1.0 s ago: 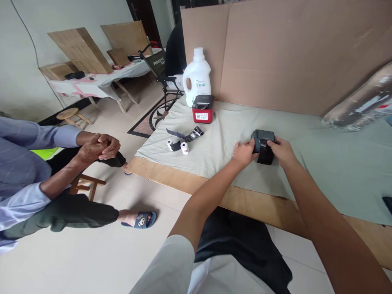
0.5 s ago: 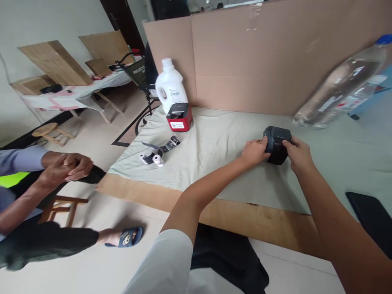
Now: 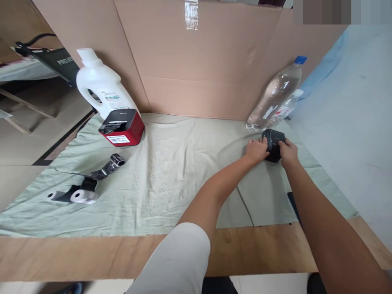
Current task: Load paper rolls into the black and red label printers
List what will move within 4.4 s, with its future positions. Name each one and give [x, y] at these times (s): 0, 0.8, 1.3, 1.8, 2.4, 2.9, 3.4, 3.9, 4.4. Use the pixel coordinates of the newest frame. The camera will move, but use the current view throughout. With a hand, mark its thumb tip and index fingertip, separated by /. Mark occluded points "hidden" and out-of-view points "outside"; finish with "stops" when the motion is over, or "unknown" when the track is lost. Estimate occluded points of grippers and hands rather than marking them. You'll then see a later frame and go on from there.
red label printer with black lid: [122, 127] [122, 127] [121, 128] [173, 151] [190, 164] [191, 165] [191, 164] [190, 164] [189, 168]
left hand: [268, 151]/[266, 138] [200, 134]/[201, 121] [101, 124]/[105, 121] [151, 161]/[154, 149] [172, 177]/[174, 159] [172, 176]/[173, 158] [173, 175]/[175, 171] [170, 168]/[172, 174] [176, 184]/[182, 171]
right hand: [278, 142]/[275, 137] [246, 136]/[250, 127] [120, 138]/[132, 117] [167, 172]/[189, 139] [186, 183]/[207, 156] [187, 184]/[210, 158] [189, 183]/[203, 160] [193, 183]/[202, 160] [205, 175]/[203, 156]

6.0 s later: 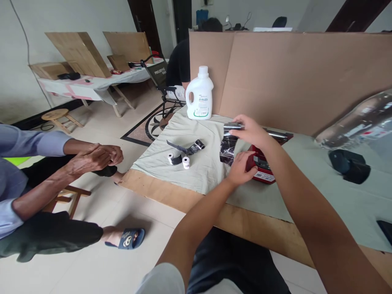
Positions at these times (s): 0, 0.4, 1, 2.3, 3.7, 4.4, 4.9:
red label printer with black lid: [263, 162] [269, 154] [270, 156] [274, 159] [270, 162] [272, 161] [269, 159]
black paper roll with loose tail: [233, 128] [209, 134] hidden [209, 134] stops
black paper roll with white streaks: [199, 145] [199, 145] [197, 145] [255, 158] hidden hidden hidden
left hand: [257, 167]/[256, 153] [259, 169]/[257, 151] [258, 166]/[260, 153] [263, 161]/[258, 167] [261, 172]/[262, 164] [270, 155]/[271, 158] [257, 156]/[255, 137]
right hand: [230, 131]/[229, 122] [208, 136]/[205, 132] [201, 146]/[195, 146] [264, 161]/[267, 159] [286, 151]/[280, 146] [284, 158]/[283, 147] [281, 159]/[281, 147]

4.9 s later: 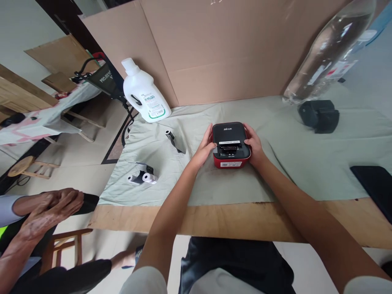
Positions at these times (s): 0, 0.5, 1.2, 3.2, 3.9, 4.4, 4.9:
red label printer with black lid: [230, 145] [230, 145] [230, 147] [209, 134] [160, 124] stops
black paper roll with loose tail: [170, 136] [170, 136] [169, 134] [159, 170] stops
left hand: [216, 147]/[212, 125] [216, 146]/[209, 125] [168, 136]/[168, 127] [199, 130]/[202, 121] [152, 121]/[154, 116] [161, 145]/[165, 146] [213, 210]/[220, 190]
right hand: [242, 140]/[241, 126] [243, 140]/[239, 128] [244, 140]/[239, 128] [214, 157]/[220, 130] [158, 131]/[162, 114] [225, 143]/[226, 136] [306, 122]/[345, 103]

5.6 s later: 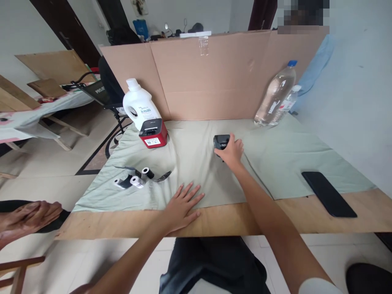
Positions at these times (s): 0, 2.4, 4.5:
small black label printer: [222, 145] [214, 153] [213, 152]
right hand: [216, 150]/[229, 135] [223, 149]/[222, 144] [219, 151]/[219, 145]

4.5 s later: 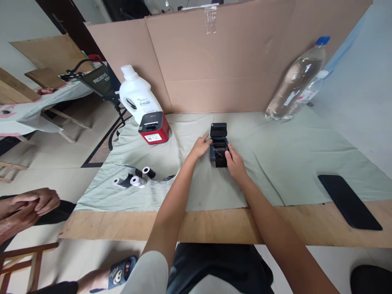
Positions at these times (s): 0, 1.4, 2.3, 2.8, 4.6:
black paper roll with wide tail: [219, 145] [138, 150] [143, 154] [139, 161] [139, 161]
white paper roll with dark tail: [138, 181] [138, 181] [138, 181] [138, 181] [194, 161]
left hand: [211, 140]/[212, 136] [139, 152]/[137, 147] [143, 159]/[135, 157] [107, 183]/[112, 172] [182, 135]/[206, 152]
right hand: [226, 150]/[225, 142] [235, 147]/[228, 144] [234, 147]/[228, 145] [234, 148]/[228, 145] [225, 149]/[217, 148]

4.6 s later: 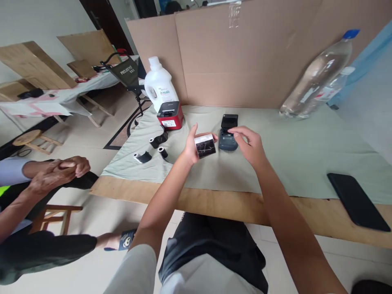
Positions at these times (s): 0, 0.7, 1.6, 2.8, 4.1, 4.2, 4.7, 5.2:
small black label printer: [228, 139] [229, 138] [231, 141] [230, 139] [231, 140] [230, 140] [231, 140] [241, 137]
white paper roll with dark tail: [205, 143] [230, 128] [229, 132] hidden hidden hidden hidden hidden
left hand: [196, 118]/[216, 135] [227, 133]/[222, 133] [238, 150]/[232, 140] [232, 151]/[235, 153] [233, 152]/[238, 154] [233, 151]/[238, 153] [223, 139]/[225, 133] [233, 146]/[235, 128]
right hand: [234, 132]/[227, 131] [233, 127]/[228, 125] [231, 131]/[229, 130] [230, 131]/[228, 127] [227, 135]/[229, 131] [226, 135]/[229, 130] [237, 129]/[239, 134] unknown

